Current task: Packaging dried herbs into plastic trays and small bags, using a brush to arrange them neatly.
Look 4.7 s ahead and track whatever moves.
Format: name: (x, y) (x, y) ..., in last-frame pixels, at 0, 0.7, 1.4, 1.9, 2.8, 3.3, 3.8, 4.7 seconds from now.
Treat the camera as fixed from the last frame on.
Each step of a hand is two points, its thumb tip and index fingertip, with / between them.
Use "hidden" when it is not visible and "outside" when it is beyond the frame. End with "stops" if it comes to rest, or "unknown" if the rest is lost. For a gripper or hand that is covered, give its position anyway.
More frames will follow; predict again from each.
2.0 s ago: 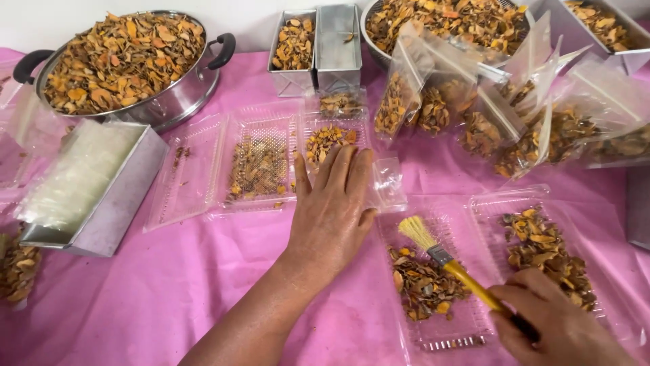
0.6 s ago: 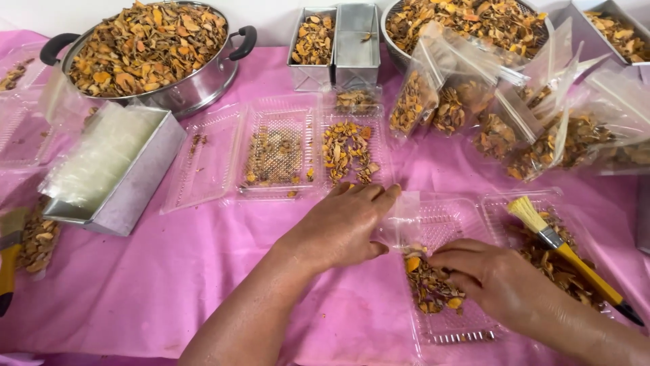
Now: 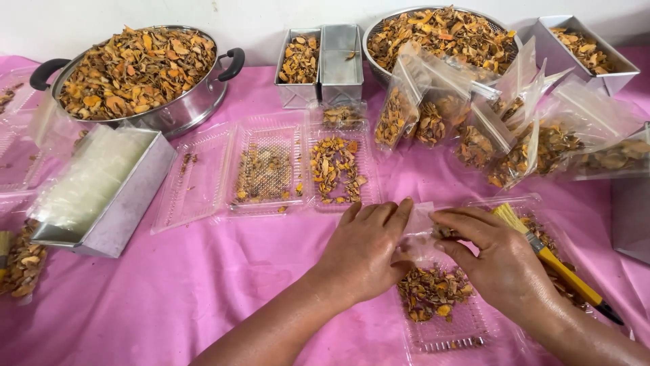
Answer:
small clear zip bag: (418, 229) (418, 225) (425, 252) (420, 244) (391, 235) (396, 226) (419, 240) (399, 204)
left hand: (412, 267)/(408, 199) (425, 259)/(413, 186) (424, 292)/(449, 230) (419, 291)/(446, 216) (384, 269)/(391, 201) (394, 264)/(398, 174) (422, 274)/(414, 176) (416, 244)/(374, 135)
right hand: (437, 243)/(432, 214) (456, 220)/(442, 205) (438, 287)/(447, 295) (435, 283)/(431, 289) (417, 302)/(393, 261) (429, 266)/(409, 260) (441, 229)/(421, 214) (429, 282)/(411, 238)

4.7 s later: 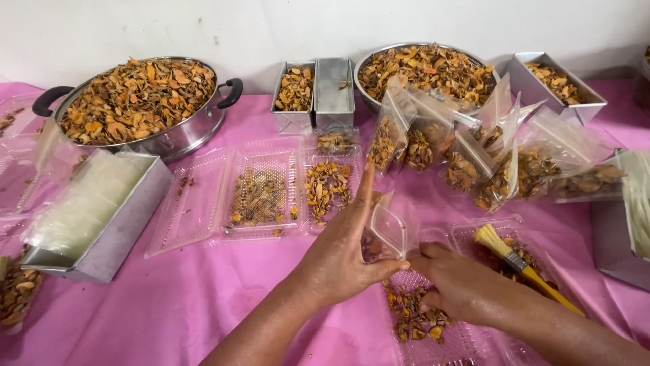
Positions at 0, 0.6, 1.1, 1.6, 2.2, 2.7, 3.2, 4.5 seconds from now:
small clear zip bag: (390, 230) (394, 244) (397, 246) (400, 247) (397, 246) (359, 200) (366, 210) (329, 179)
left hand: (408, 269)/(365, 164) (392, 273)/(396, 194) (395, 281)/(397, 194) (412, 285)/(392, 181) (417, 280)/(373, 169) (373, 235)/(320, 138) (382, 241)/(327, 146) (345, 205)/(282, 137)
right hand: (423, 306)/(404, 261) (468, 315)/(410, 289) (425, 307)/(403, 298) (431, 241)/(424, 216) (419, 233)/(411, 226) (426, 258)/(418, 240) (426, 315)/(380, 307) (402, 301)/(387, 249)

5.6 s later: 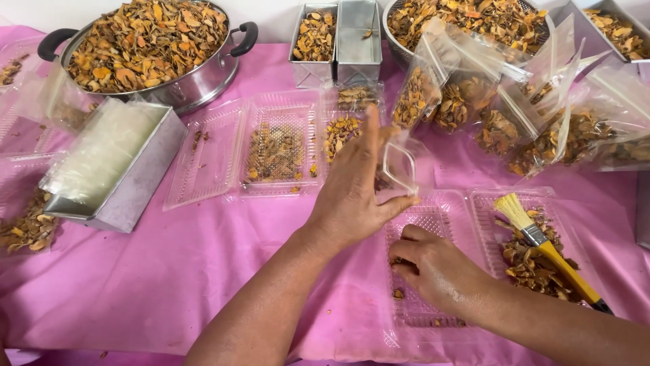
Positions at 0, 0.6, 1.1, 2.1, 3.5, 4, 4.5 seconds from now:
small clear zip bag: (397, 169) (421, 194) (425, 199) (410, 178) (411, 191) (385, 152) (368, 134)
left hand: (421, 201)/(367, 111) (434, 237)/(412, 130) (444, 242)/(397, 113) (430, 218)/(370, 104) (442, 226)/(385, 101) (401, 187)/(332, 83) (388, 168)/(310, 83)
right hand: (400, 268)/(396, 271) (464, 210)/(457, 204) (465, 193)/(442, 185) (431, 284)/(415, 271) (433, 183)/(422, 173) (464, 168)/(452, 154) (424, 257)/(414, 246)

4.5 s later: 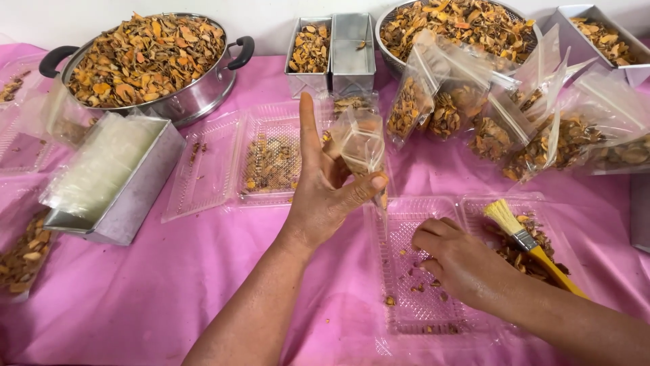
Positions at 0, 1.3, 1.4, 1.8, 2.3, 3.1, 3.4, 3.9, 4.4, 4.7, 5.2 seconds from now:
small clear zip bag: (361, 145) (376, 160) (378, 160) (382, 165) (390, 167) (394, 171) (393, 169) (379, 160) (366, 149) (372, 160) (388, 172)
clear plastic clamshell tray: (470, 267) (470, 267) (466, 267) (455, 267) stops
left hand: (380, 179)/(303, 97) (398, 193)/(318, 101) (400, 194)/(319, 101) (404, 198)/(324, 105) (408, 204)/(329, 107) (411, 209)/(336, 110) (410, 208)/(333, 107) (403, 193)/(318, 100) (391, 181)/(299, 95) (397, 186)/(308, 98) (410, 206)/(339, 104)
right hand: (422, 265)/(411, 254) (461, 287)/(445, 295) (468, 301)/(453, 316) (455, 294)/(436, 303) (446, 293)/(388, 291) (387, 289)/(384, 291) (382, 286)/(385, 289) (383, 282)/(376, 283) (417, 275)/(394, 262) (459, 298)/(396, 290) (417, 293)/(407, 301)

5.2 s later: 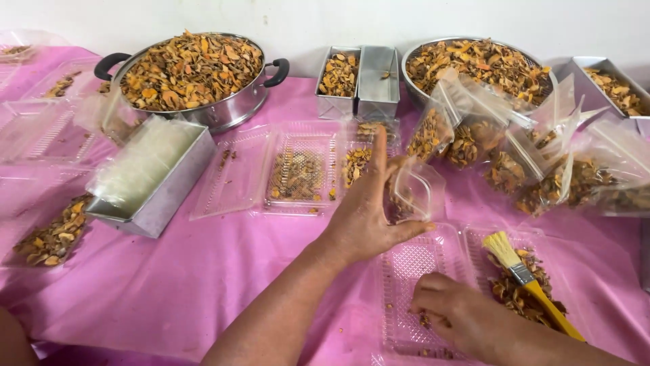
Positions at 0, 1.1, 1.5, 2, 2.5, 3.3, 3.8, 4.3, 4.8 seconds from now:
small clear zip bag: (414, 195) (424, 195) (423, 193) (422, 191) (422, 192) (426, 212) (434, 201) (428, 222) (428, 222)
left hand: (432, 229)/(376, 131) (444, 234)/(372, 131) (443, 233)/(372, 132) (443, 227)/(371, 128) (442, 229)/(369, 127) (450, 240)/(386, 131) (432, 216)/(373, 131) (422, 212)/(428, 202) (424, 211)/(429, 201)
right hand: (429, 317)/(418, 324) (472, 308)/(468, 328) (455, 325)/(411, 304) (447, 342)/(418, 337) (442, 339)/(425, 343) (447, 188)/(423, 182) (469, 192)/(457, 196) (450, 229)/(409, 239) (460, 227)/(444, 249)

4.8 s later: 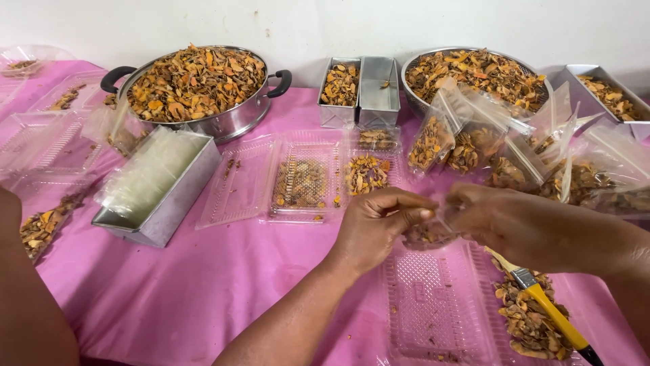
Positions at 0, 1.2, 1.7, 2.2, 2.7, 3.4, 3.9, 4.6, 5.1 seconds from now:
small clear zip bag: (430, 226) (442, 225) (453, 237) (446, 234) (440, 226) (435, 229) (437, 224) (435, 211) (427, 190)
left hand: (425, 215)/(430, 205) (416, 206)/(420, 199) (429, 210)/(430, 207) (433, 217)/(434, 211) (431, 213)/(433, 203) (429, 215)/(430, 208) (425, 209)/(422, 205) (412, 202)/(413, 198) (409, 199)/(420, 180)
right hand: (460, 230)/(446, 252) (461, 207)/(448, 210) (461, 211)/(444, 173) (445, 215)/(443, 220) (446, 212)/(438, 210) (446, 216)/(445, 212) (462, 204)/(459, 204) (468, 192)/(464, 185) (468, 170)/(459, 163)

